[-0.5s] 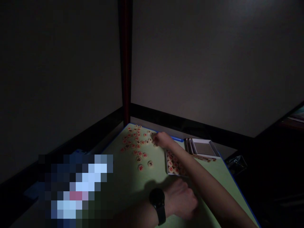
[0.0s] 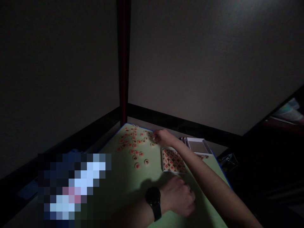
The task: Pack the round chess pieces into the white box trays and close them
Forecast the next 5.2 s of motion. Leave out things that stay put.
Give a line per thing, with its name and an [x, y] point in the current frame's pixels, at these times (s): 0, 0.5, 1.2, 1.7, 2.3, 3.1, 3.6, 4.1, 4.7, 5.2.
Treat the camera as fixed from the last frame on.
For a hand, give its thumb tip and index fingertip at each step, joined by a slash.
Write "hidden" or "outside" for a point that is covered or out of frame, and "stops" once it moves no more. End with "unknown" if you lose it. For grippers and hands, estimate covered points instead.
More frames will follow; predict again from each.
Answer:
round wooden chess piece: [154, 137] [171, 151] [171, 153] [171, 153] [171, 153] [171, 153] hidden hidden hidden hidden
round wooden chess piece: hidden hidden hidden [146, 140] [150, 137] [175, 153] hidden hidden hidden hidden
round wooden chess piece: hidden hidden hidden hidden hidden hidden [147, 141] [171, 145] [181, 145] [185, 145]
left hand: [194, 209]/[187, 201] [190, 201]/[185, 197] [191, 201]/[184, 197] [190, 203]/[185, 200] [192, 204]/[187, 199] [191, 201]/[185, 197] [194, 205]/[183, 200] [135, 148]/[135, 150] [134, 137]/[132, 137] [140, 137]/[138, 136]
right hand: [157, 140]/[153, 139] [173, 153]/[170, 154] [174, 145]/[168, 147] [150, 141]/[146, 142] [152, 141]/[150, 138] [176, 153]/[175, 156] [153, 143]/[152, 147] [170, 145]/[167, 146] [181, 145]/[178, 146] [184, 144]/[181, 147]

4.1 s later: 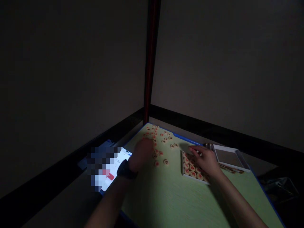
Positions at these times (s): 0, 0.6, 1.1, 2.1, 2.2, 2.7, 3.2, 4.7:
empty white box tray: [230, 158] [230, 158] [230, 158] [230, 158] [230, 158] [230, 158] [230, 158] [211, 150]
round wooden chess piece: [191, 149] [203, 150] [208, 151] [200, 158] [199, 158] [199, 158] [200, 161] hidden
left hand: [154, 146]/[153, 148] [153, 136]/[152, 136] [159, 136]/[157, 136] [184, 154]/[185, 154] [183, 154]/[184, 155] [181, 154]/[185, 156] [182, 154]/[186, 157] [187, 153]/[193, 140]
right hand: [190, 148]/[186, 149] [203, 150]/[199, 151] [207, 150]/[203, 152] [202, 158]/[197, 159] [202, 158]/[197, 159] [201, 158]/[196, 157] [209, 158]/[203, 158] [216, 158]/[215, 159]

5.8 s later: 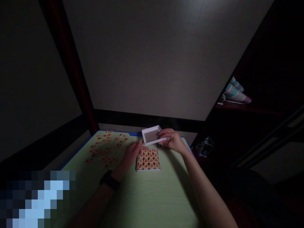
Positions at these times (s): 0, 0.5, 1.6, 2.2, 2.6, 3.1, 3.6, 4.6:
empty white box tray: [153, 136] [146, 135] [168, 142] [170, 140] stops
printed orange-edged box lid: hidden [168, 140] [177, 129] [147, 135] [150, 140] [150, 145] [151, 149] [148, 159]
left hand: [142, 143]/[144, 149] [142, 143]/[140, 146] [159, 137]/[157, 142] [139, 138]/[138, 139] [139, 143]/[142, 142] [138, 145]/[143, 145] [137, 146]/[141, 148] [143, 162]/[144, 148]
right hand: [159, 143]/[159, 141] [174, 138]/[177, 135] [184, 129]/[181, 131] [153, 140]/[153, 137] [160, 146]/[155, 144] [161, 150]/[155, 149] [160, 152]/[154, 151] [153, 166]/[148, 152]

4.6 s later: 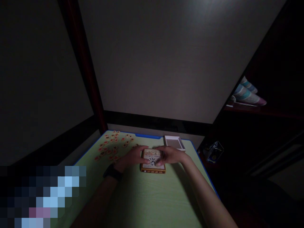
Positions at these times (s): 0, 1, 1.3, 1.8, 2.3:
empty white box tray: [174, 143] [173, 144] [174, 143] [163, 144] [152, 170]
printed orange-edged box lid: [153, 160] [154, 161] [163, 164] [181, 171] [181, 171]
orange-edged box lid: [177, 149] [172, 149] [173, 148] [161, 151] [151, 179]
left hand: [148, 162]/[149, 149] [150, 171]/[152, 154] [157, 180]/[161, 159] [166, 167]/[159, 175] [143, 150]/[146, 149]
right hand: [157, 167]/[152, 153] [180, 142]/[183, 141] [183, 146]/[183, 147] [170, 141]/[171, 141] [153, 158]/[156, 156]

